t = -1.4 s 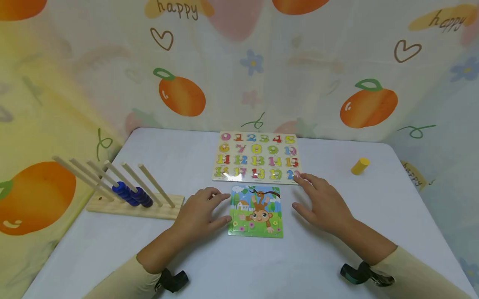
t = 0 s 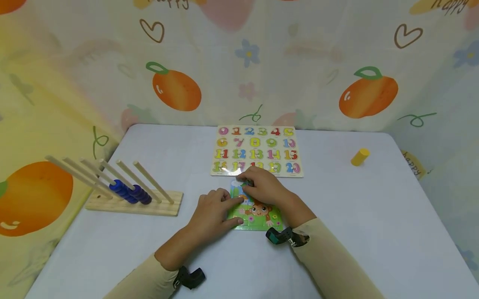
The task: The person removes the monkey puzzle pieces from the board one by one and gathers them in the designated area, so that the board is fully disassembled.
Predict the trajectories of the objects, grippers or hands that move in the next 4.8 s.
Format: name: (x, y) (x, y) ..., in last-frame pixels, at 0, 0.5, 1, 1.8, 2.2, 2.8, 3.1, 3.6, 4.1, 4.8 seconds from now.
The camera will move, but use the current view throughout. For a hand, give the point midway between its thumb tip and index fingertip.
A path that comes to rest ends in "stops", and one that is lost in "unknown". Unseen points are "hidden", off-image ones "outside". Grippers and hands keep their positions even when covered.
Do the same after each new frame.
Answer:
jigsaw piece with sky and leaves: (240, 189) (243, 189) (243, 189) (243, 189) (243, 188) (241, 188) (242, 186) (249, 184) (268, 184) (287, 187)
right hand: (236, 183) (239, 185) (240, 186) (240, 186) (240, 186) (236, 185) (235, 182) (243, 177) (261, 178) (284, 179)

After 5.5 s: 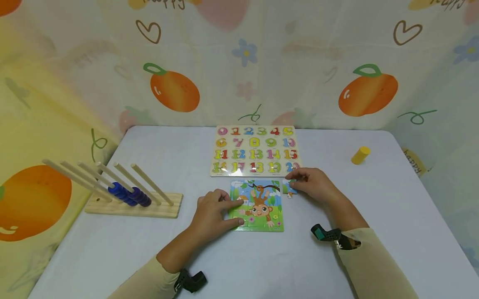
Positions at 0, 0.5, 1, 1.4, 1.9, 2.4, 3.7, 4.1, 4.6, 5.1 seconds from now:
left hand: (239, 212) (239, 212) (239, 212) (241, 214) (247, 212) stops
right hand: (284, 182) (284, 183) (284, 181) (285, 179) (284, 178) (272, 173) (245, 189) stops

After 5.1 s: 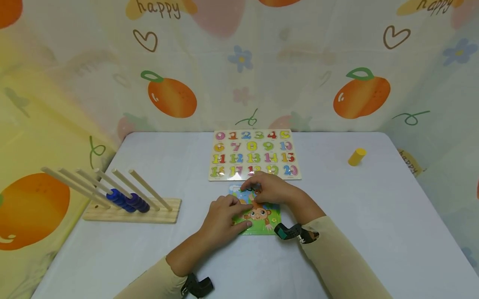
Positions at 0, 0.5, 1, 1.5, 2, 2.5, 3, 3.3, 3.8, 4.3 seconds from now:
jigsaw piece with monkey tail: (253, 194) (253, 193) (252, 193) (252, 193) (251, 192) (251, 193) (265, 189) (279, 188) (300, 191) (306, 193)
right hand: (244, 196) (244, 197) (244, 196) (244, 195) (242, 190) (244, 189) (259, 185) (272, 184) (295, 186) (299, 188)

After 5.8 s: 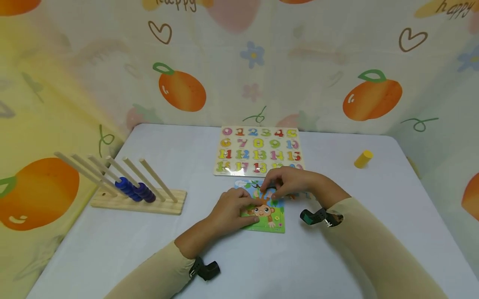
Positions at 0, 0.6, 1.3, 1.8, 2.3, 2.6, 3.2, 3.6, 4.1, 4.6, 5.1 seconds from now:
jigsaw piece with tree branch: (271, 192) (271, 192) (270, 189) (271, 188) (282, 189) (293, 190) (323, 192) (332, 194) (333, 196) stops
right hand: (263, 194) (264, 195) (262, 189) (264, 186) (275, 183) (286, 183) (315, 185) (322, 188) (323, 191) (324, 189) (323, 185)

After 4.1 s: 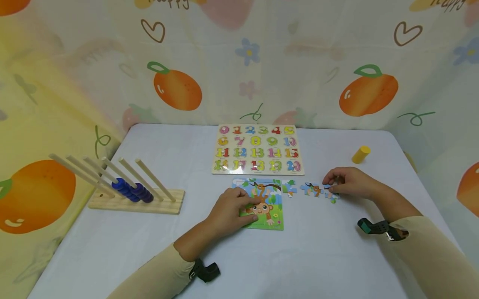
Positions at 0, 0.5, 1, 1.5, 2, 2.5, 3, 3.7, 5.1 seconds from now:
left hand: (255, 209) (255, 210) (254, 210) (248, 211) (232, 211) stops
right hand: (321, 187) (321, 185) (321, 182) (320, 177) (302, 177) (279, 182) (252, 190) (241, 200) (245, 198)

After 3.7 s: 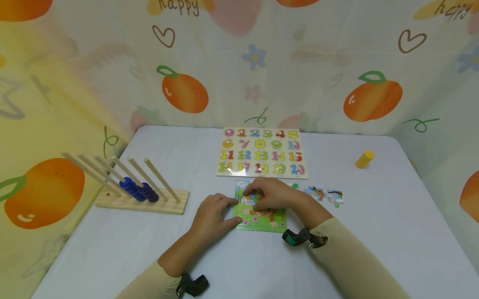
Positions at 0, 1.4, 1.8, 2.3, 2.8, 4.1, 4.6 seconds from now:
right hand: (244, 202) (248, 200) (248, 200) (248, 200) (245, 199) (246, 191) (251, 190)

